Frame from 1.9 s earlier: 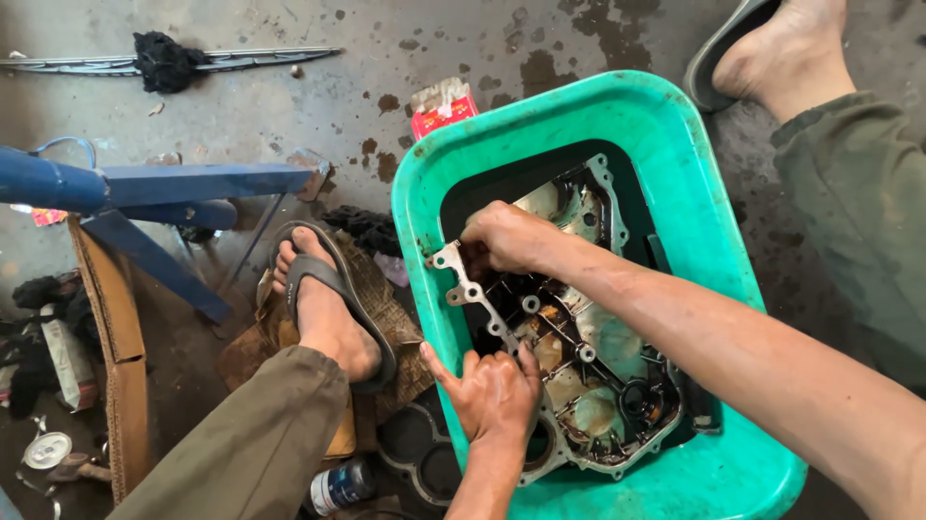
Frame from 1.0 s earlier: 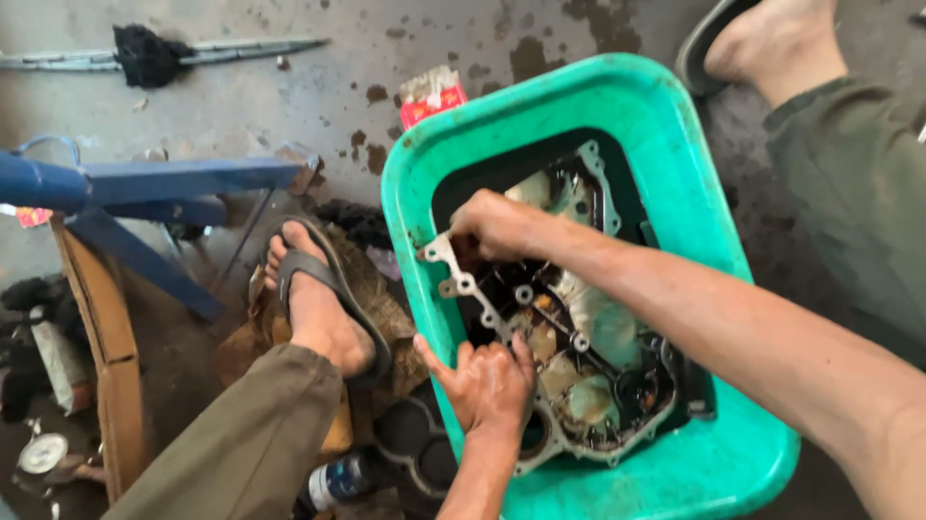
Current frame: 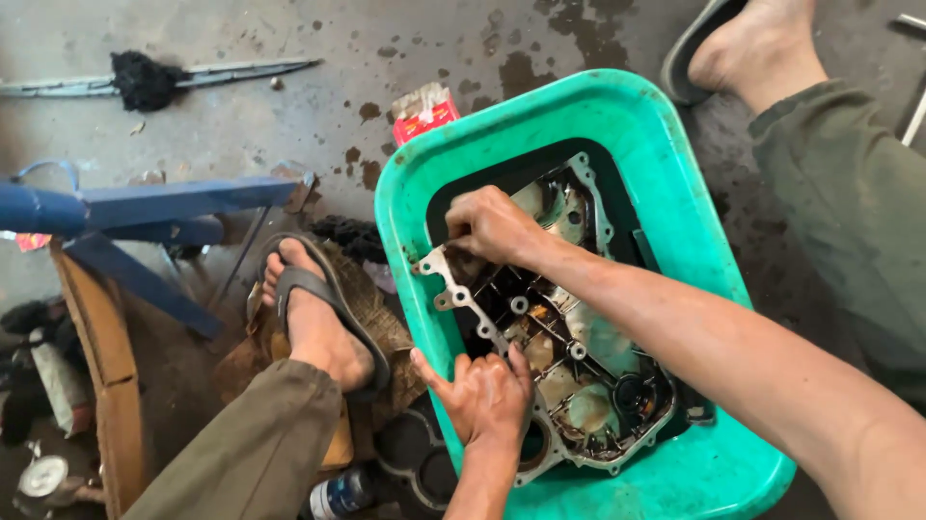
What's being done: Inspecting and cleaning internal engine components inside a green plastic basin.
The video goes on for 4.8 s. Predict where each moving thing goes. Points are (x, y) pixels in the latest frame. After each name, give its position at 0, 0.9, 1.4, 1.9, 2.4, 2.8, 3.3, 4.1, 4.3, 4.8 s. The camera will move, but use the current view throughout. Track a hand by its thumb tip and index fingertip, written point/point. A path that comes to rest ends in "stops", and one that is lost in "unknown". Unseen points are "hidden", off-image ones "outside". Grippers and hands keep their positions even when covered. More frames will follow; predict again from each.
small thin metal scraper: hidden hidden hidden hidden hidden hidden (543, 221) (493, 218) (496, 214) (512, 236)
left hand: (514, 343)/(496, 374) (513, 350)/(495, 379) (509, 351)/(490, 382) stops
right hand: (468, 252)/(460, 246) (469, 257)/(462, 254) (477, 265)/(460, 264) (466, 267)/(468, 262) (467, 264)/(464, 259) (472, 266)/(457, 268) (550, 224)/(547, 209) (501, 218)/(502, 212) (496, 223)/(501, 213) (511, 234)/(514, 225)

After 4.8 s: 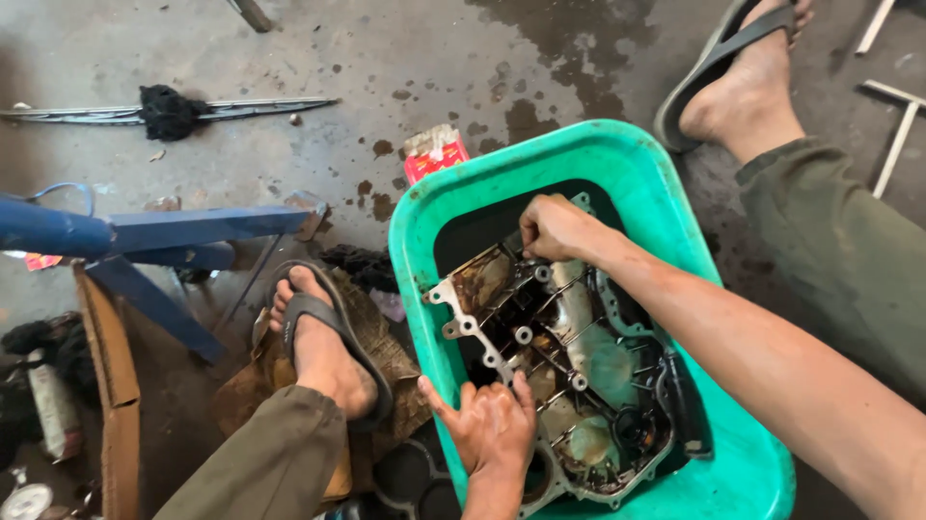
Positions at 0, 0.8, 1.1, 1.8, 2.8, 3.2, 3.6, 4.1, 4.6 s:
small thin metal scraper: (524, 253) (516, 254) (511, 245) (515, 253) (555, 218) (618, 347) (600, 319) (598, 308) (600, 308)
right hand: (522, 251)/(526, 242) (516, 253)/(522, 244) (512, 245)/(521, 239) (518, 256)/(522, 247) (560, 247)/(566, 238) (609, 350)/(616, 344) (597, 323)/(611, 326) (593, 303)/(602, 311) (600, 302)/(608, 312)

